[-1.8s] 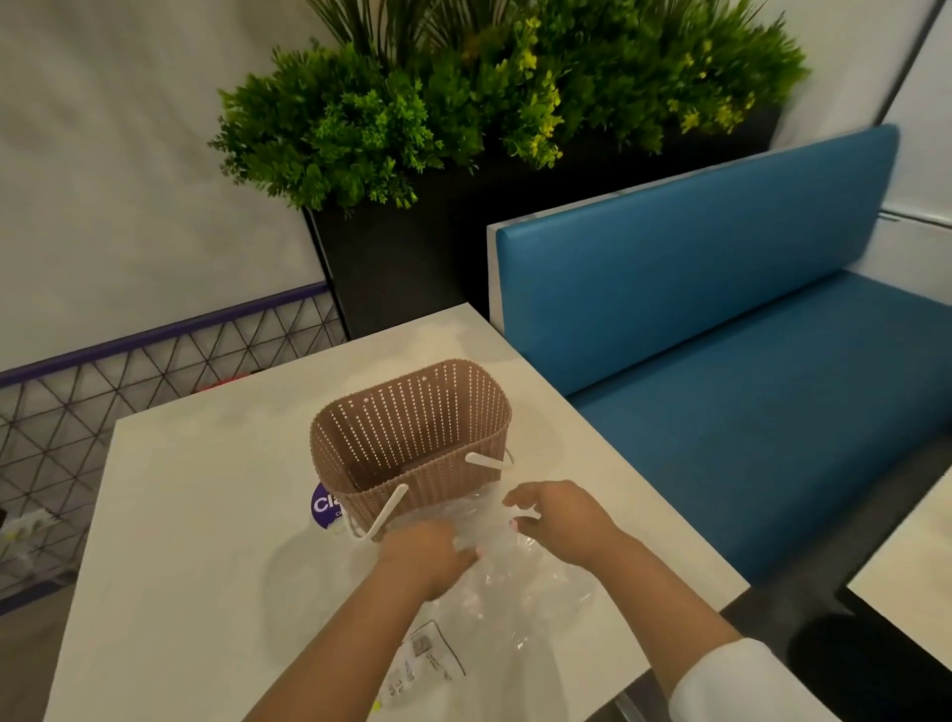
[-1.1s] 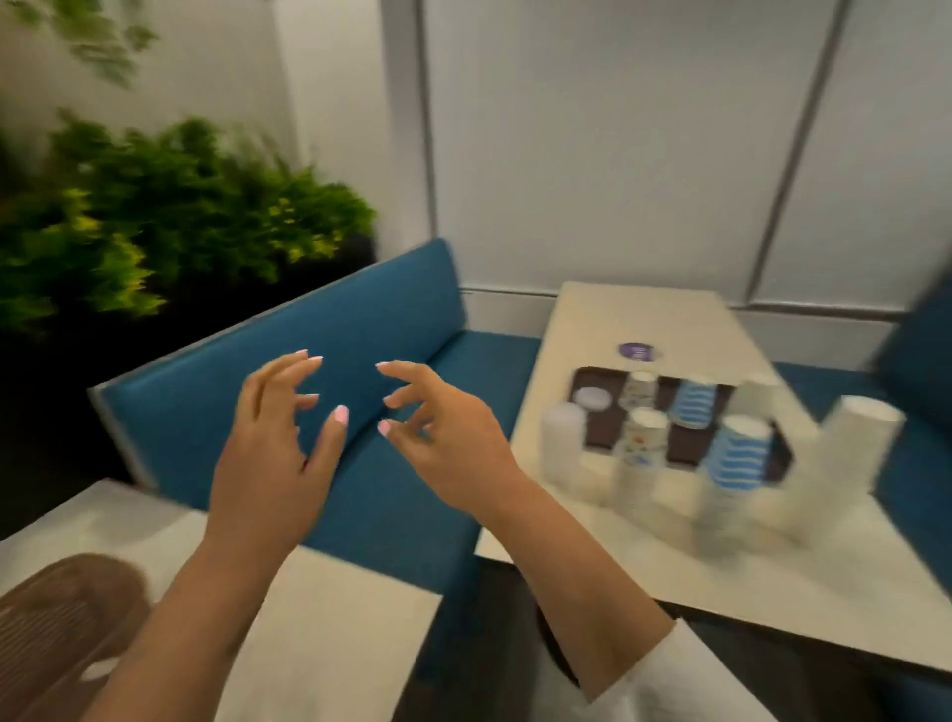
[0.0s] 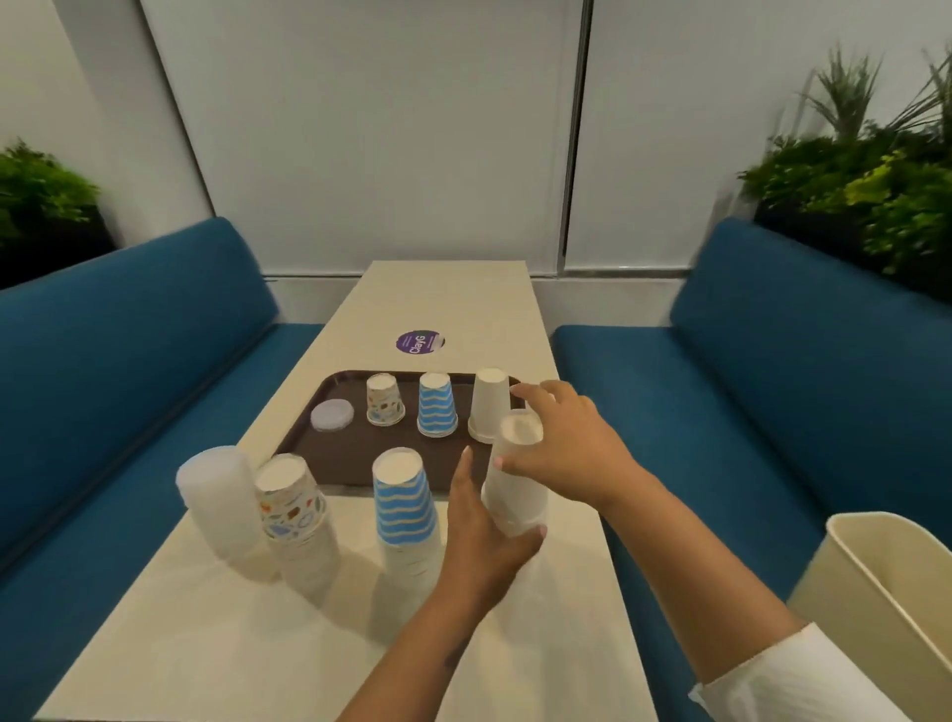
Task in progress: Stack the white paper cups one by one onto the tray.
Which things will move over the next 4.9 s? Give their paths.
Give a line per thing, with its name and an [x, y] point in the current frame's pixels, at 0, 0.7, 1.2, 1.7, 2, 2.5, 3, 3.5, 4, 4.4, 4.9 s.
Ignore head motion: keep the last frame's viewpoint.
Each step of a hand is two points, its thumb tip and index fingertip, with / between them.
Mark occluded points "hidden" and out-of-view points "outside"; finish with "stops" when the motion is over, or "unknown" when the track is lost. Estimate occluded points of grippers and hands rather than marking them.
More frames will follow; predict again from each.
stack of white paper cups: [516, 479] [519, 463] [521, 465] [518, 487] [520, 502] [522, 507] [504, 481] [511, 455] [509, 449] [516, 491] [511, 473]
white paper cup: [516, 454] [518, 419] [526, 385] [504, 301] [488, 313] [481, 376] [493, 346] stops
white paper cup: hidden hidden hidden hidden hidden hidden [502, 457] [509, 417] [507, 411] [511, 397] [514, 323]
left hand: [547, 527]/[471, 442] [552, 528]/[501, 475] [562, 507]/[499, 449] [558, 543]/[486, 465] [541, 565]/[490, 488] [538, 571]/[485, 489] [543, 548]/[498, 505] [551, 527]/[503, 488] [545, 517]/[497, 470] [542, 496]/[509, 471] [536, 502]/[506, 473]
right hand: [494, 451]/[511, 380] [497, 418]/[520, 363] [500, 390]/[527, 341] [506, 272]/[538, 249] [481, 298]/[509, 271] [468, 375]/[491, 347] [534, 327]/[493, 370] [496, 376]/[499, 372] [498, 364]/[502, 367] [502, 353]/[506, 359] [526, 274]/[532, 290]

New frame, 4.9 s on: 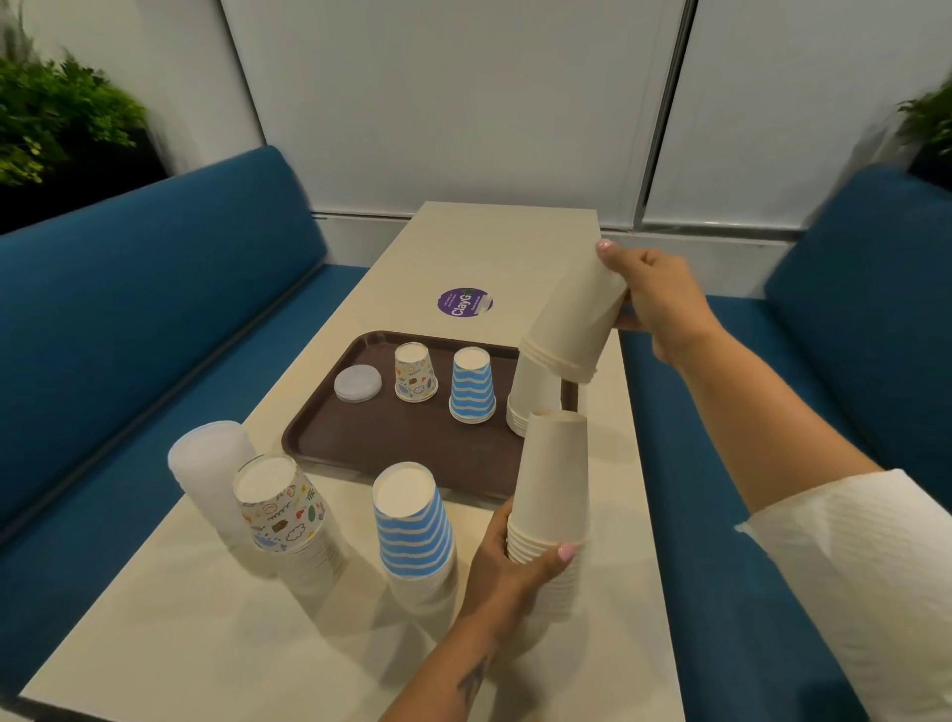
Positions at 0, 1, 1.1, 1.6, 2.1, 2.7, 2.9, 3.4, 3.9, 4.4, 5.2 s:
stack of white paper cups: [550, 506] [549, 481] [553, 474] [574, 474] [568, 523] [552, 484] [550, 477] [551, 479] [577, 436] [564, 432] [553, 468]
white paper cup: [576, 317] [538, 355] [538, 355] [538, 355] [538, 355] [538, 355] [538, 355] hidden hidden hidden hidden
white paper cup: hidden [545, 437] [549, 428] [574, 422] [572, 386] [566, 273] [549, 297] [539, 351] stops
white paper cup: hidden hidden hidden hidden hidden hidden hidden hidden [592, 394] [580, 394] [585, 317]
left hand: [580, 562]/[544, 501] [566, 509]/[546, 493] [575, 493]/[549, 488] [590, 502]/[577, 494] [582, 520]/[568, 505] [566, 503]/[557, 494] [563, 493]/[553, 487] [566, 497]/[545, 486] [562, 453]/[561, 452] [572, 476]/[558, 452] [555, 500]/[549, 477]
right hand: [601, 242]/[605, 264] [570, 291]/[575, 286] [561, 311]/[560, 321] [552, 367]/[561, 372] [561, 326]/[569, 339] [565, 228]/[587, 221] [539, 268]/[568, 239] [537, 325]/[559, 293] [554, 357]/[564, 349] [576, 326]/[572, 342] [603, 243]/[603, 268]

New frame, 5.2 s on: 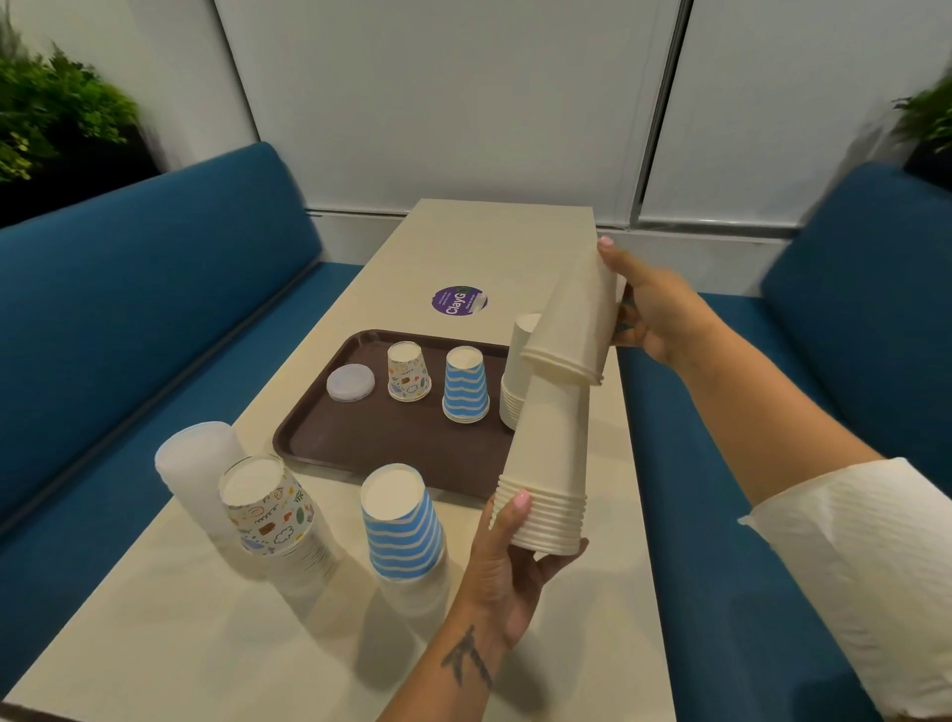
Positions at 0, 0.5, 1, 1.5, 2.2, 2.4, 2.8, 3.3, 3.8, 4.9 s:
stack of white paper cups: [544, 469] [528, 452] [529, 457] [535, 428] [552, 423] [542, 454] [547, 472] [538, 451] [537, 457] [574, 436]
white paper cup: [574, 317] [545, 276] [527, 338] [527, 336] [527, 336] [527, 336] [527, 336] [527, 336] hidden hidden
white paper cup: hidden hidden hidden [537, 396] [556, 385] [550, 379] [563, 341] [561, 256] [533, 320] [532, 341]
left hand: [545, 503]/[540, 478] [524, 483]/[522, 472] [526, 492]/[525, 480] [535, 458]/[531, 449] [549, 455]/[550, 441] [544, 458]/[551, 446] [546, 489]/[558, 465] [533, 485]/[542, 470] [531, 485]/[538, 482] [573, 465]/[568, 448]
right hand: [595, 242]/[595, 267] [546, 235]/[565, 227] [523, 317]/[542, 295] [556, 281]/[546, 304] [542, 317]/[550, 330] [542, 309]/[548, 323] [564, 268]/[571, 289] [555, 211]/[588, 187] [513, 296]/[539, 264] [542, 341]/[553, 345]

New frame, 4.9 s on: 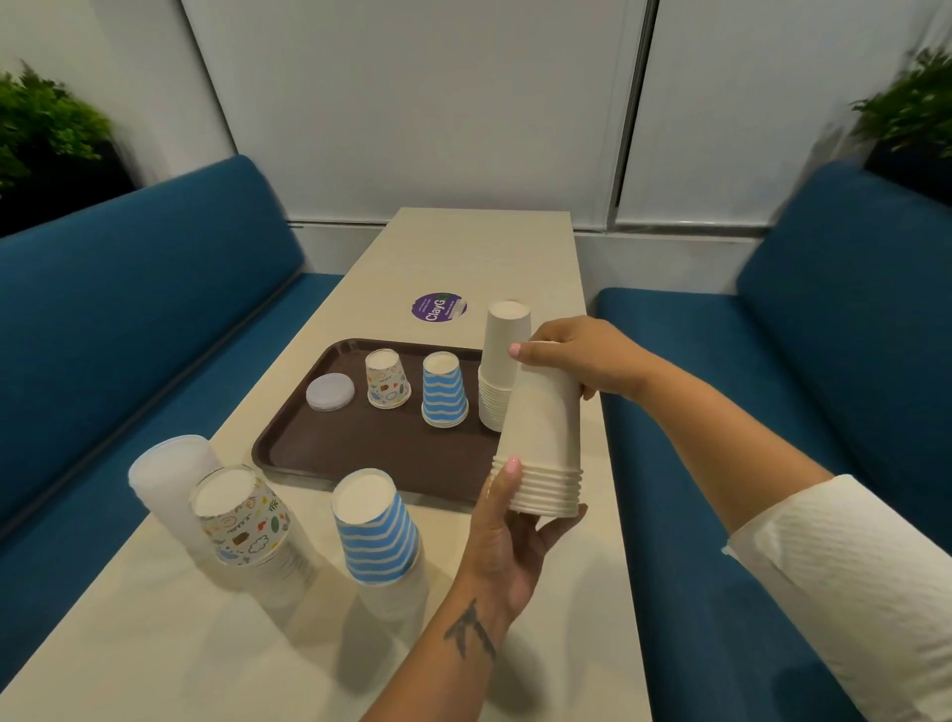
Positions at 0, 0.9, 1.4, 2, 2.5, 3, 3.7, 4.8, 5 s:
stack of white paper cups: [541, 435] [506, 447] [509, 451] [507, 437] [517, 417] [517, 466] [503, 433] [508, 426] [518, 419]
white paper cup: [543, 409] [535, 279] [508, 286] [503, 332] [495, 329] [495, 329] [495, 329] hidden hidden
white paper cup: hidden hidden hidden hidden [516, 393] [516, 372] [510, 251] [495, 326] [495, 326]
left hand: [535, 462]/[538, 447] [498, 476]/[511, 464] [496, 474]/[512, 470] [500, 461]/[513, 457] [509, 442]/[522, 433] [507, 459]/[521, 442] [493, 455]/[507, 444] [489, 452]/[515, 437] [495, 446]/[519, 431]
right hand: [508, 344]/[521, 348] [529, 203]/[552, 215] [485, 249]/[513, 225] [483, 315]/[507, 281] [505, 324]/[517, 328] [512, 302]/[528, 307] [503, 219]/[540, 193] [519, 283]/[525, 290] [496, 333]/[505, 335]

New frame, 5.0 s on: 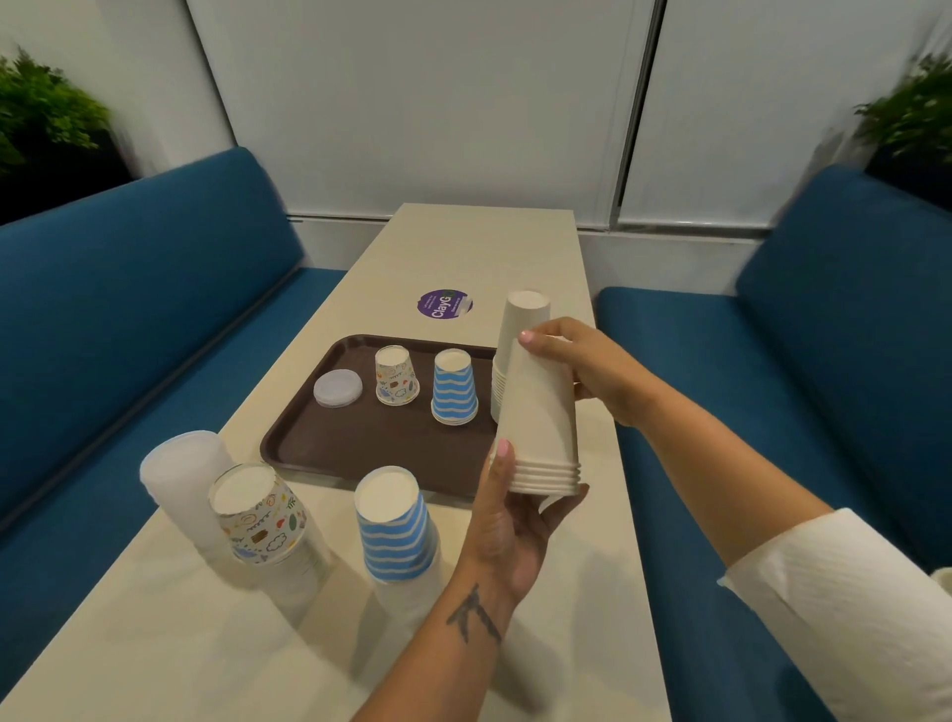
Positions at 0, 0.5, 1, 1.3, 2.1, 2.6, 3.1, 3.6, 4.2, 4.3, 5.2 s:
stack of white paper cups: [540, 417] [541, 414] [540, 440] [531, 421] [524, 407] [534, 380] [535, 443] [525, 415] [516, 416] [516, 417] [539, 387]
white paper cup: [540, 399] [545, 398] [569, 313] [557, 239] [522, 317] [515, 315] [515, 315] [515, 315] hidden hidden hidden
white paper cup: hidden hidden hidden hidden hidden [537, 364] [550, 351] [557, 231] [520, 304] [518, 314] [518, 312]
left hand: [524, 444]/[538, 429] [542, 464]/[545, 443] [541, 479]/[544, 457] [533, 466]/[537, 450] [525, 452]/[535, 436] [528, 419]/[539, 411] [528, 445]/[543, 431] [496, 448]/[525, 440] [489, 447]/[518, 439] [490, 448]/[519, 439] [518, 421]/[541, 406]
right hand: [519, 330]/[525, 332] [531, 326]/[542, 329] [570, 237]/[572, 262] [555, 184]/[582, 186] [508, 315]/[529, 275] [526, 292]/[531, 297] [534, 284]/[553, 279] [548, 167]/[581, 161] [495, 281]/[524, 249] [496, 299]/[522, 266] [512, 313]/[522, 308]

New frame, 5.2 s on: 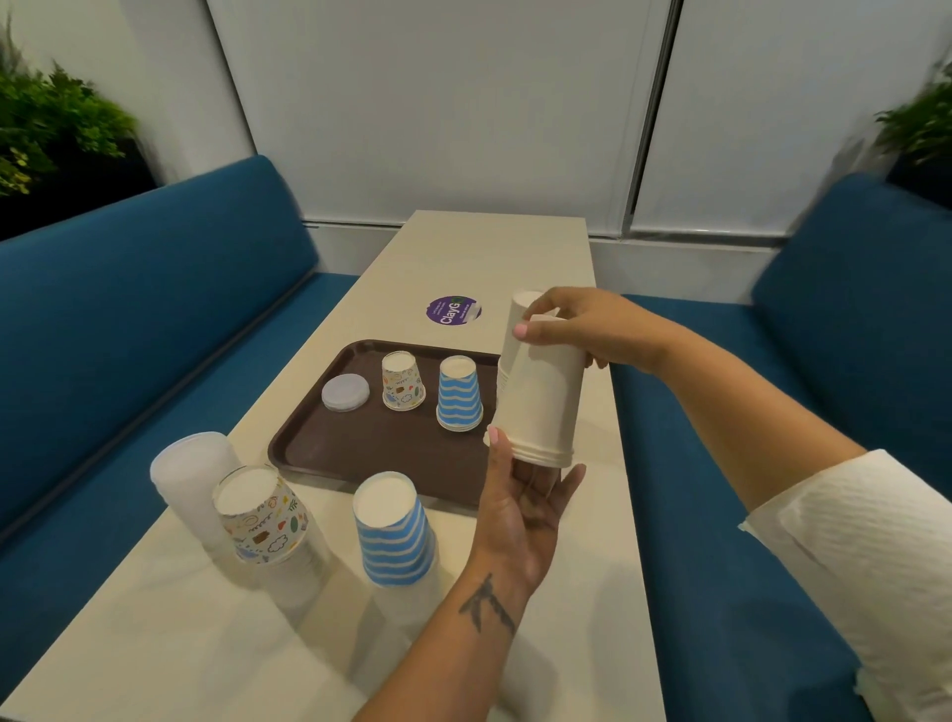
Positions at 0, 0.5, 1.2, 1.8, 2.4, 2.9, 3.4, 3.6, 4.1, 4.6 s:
white paper cup: [540, 384] [539, 384] [551, 265] [523, 311] [519, 343] [519, 343] [519, 343] [519, 343] hidden hidden
white paper cup: hidden hidden [514, 411] [497, 413] [514, 382] [535, 321] [538, 259] [530, 292] [526, 324] [526, 314]
left hand: [514, 430]/[542, 415] [502, 423]/[540, 419] [474, 439]/[522, 428] [459, 439]/[501, 428] [470, 412]/[518, 401] [475, 403]/[537, 398] [521, 433]/[528, 419] [516, 434]/[521, 419] [516, 446]/[522, 426] [397, 533]/[402, 511]
right hand: [512, 322]/[524, 316] [506, 328]/[529, 319] [543, 200]/[574, 201] [502, 291]/[514, 252] [517, 254]/[521, 264] [525, 263]/[543, 250] [518, 229]/[547, 191] [504, 272]/[530, 232] [513, 321]/[533, 260] [436, 325]/[449, 304]

